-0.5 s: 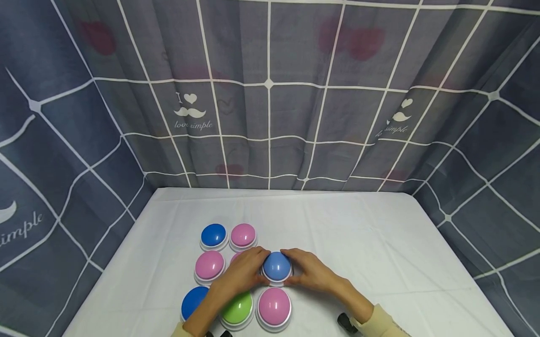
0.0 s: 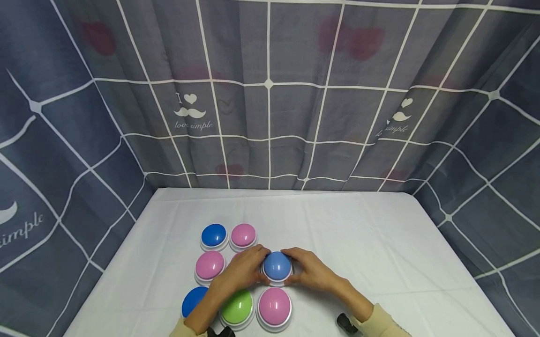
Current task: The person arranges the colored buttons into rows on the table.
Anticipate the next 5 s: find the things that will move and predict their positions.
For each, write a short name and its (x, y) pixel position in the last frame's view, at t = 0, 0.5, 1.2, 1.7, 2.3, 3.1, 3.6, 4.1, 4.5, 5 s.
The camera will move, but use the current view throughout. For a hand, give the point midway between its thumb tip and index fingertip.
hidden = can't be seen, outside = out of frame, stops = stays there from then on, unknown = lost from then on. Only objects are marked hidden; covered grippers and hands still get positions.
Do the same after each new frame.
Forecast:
light blue push button: (277, 268) (280, 254) (284, 238) (285, 238) (284, 238) (277, 236) stops
left hand: (268, 271) (272, 256) (277, 242) (276, 242) (276, 241) (279, 258) (275, 300) (273, 314) stops
right hand: (281, 270) (285, 256) (289, 240) (288, 239) (289, 238) (289, 255) (287, 291) (282, 307) stops

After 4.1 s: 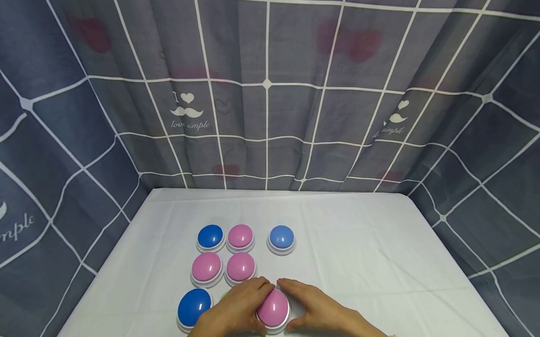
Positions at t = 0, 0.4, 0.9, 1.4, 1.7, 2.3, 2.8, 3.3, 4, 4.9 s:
pink push button: (273, 310) (272, 310) (273, 310) (283, 291) (292, 274) (307, 247) (312, 239) stops
left hand: (271, 315) (269, 316) (269, 317) (277, 295) (286, 276) (301, 251) (306, 243) (304, 246) (304, 246) (297, 233)
right hand: (280, 309) (276, 312) (276, 311) (287, 293) (297, 275) (311, 250) (318, 241) (315, 242) (317, 242) (306, 238)

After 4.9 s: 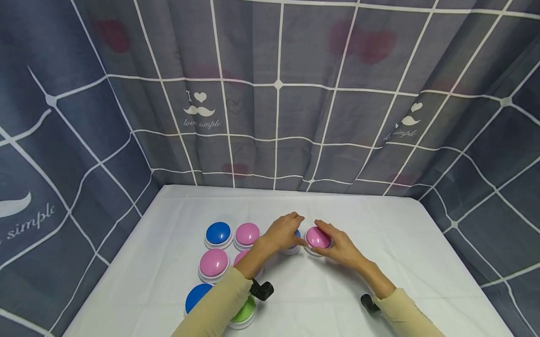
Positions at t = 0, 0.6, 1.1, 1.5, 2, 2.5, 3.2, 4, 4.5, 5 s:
pink push button: (247, 235) (247, 235) (247, 235) (248, 235) (248, 235) (249, 232) (279, 224) (340, 226) (361, 235) (357, 242)
left hand: (304, 234) (271, 234) (247, 236) (242, 243) (241, 242) (243, 237) (273, 227) (335, 229) (357, 239) (351, 247)
right hand: (313, 238) (283, 233) (258, 235) (250, 238) (249, 240) (250, 236) (282, 227) (346, 229) (368, 238) (363, 245)

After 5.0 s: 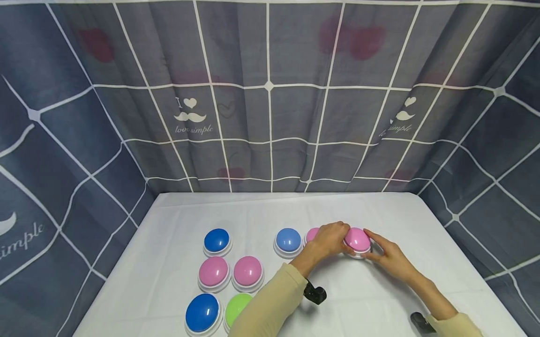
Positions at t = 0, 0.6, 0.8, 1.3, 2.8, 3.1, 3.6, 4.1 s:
left hand: (352, 247) (346, 246) (345, 246) (343, 246) (276, 244) (252, 262) (246, 278) (248, 277)
right hand: (363, 245) (358, 243) (357, 243) (354, 244) (295, 247) (267, 270) (251, 276) (249, 275)

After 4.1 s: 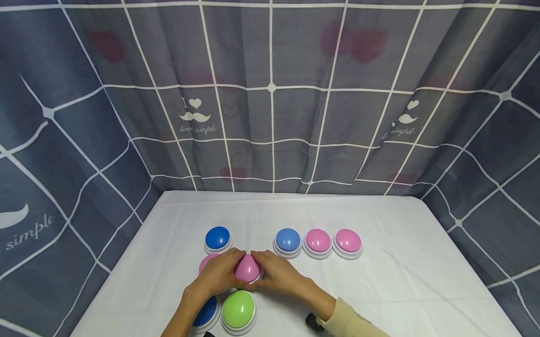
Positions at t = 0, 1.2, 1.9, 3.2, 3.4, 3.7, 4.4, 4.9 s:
pink push button: (248, 270) (333, 240) (385, 237) (381, 245) stops
left hand: (247, 274) (330, 243) (382, 241) (376, 252) (374, 250) (374, 250) (362, 239) (303, 268)
right hand: (247, 273) (341, 244) (390, 241) (382, 247) (382, 247) (382, 247) (360, 240) (307, 259)

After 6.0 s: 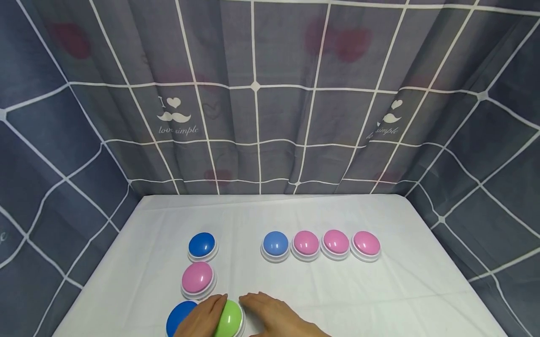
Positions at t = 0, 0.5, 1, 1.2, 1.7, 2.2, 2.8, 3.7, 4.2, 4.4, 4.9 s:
green push button: (229, 319) (224, 322) (230, 317) (244, 307) (272, 285) (277, 279) stops
left hand: (229, 327) (221, 331) (228, 322) (242, 311) (266, 289) (271, 282) (269, 282) (190, 316) unknown
right hand: (238, 325) (229, 325) (237, 316) (251, 307) (278, 286) (284, 281) (284, 281) (221, 310) (195, 330) (190, 329) (194, 319)

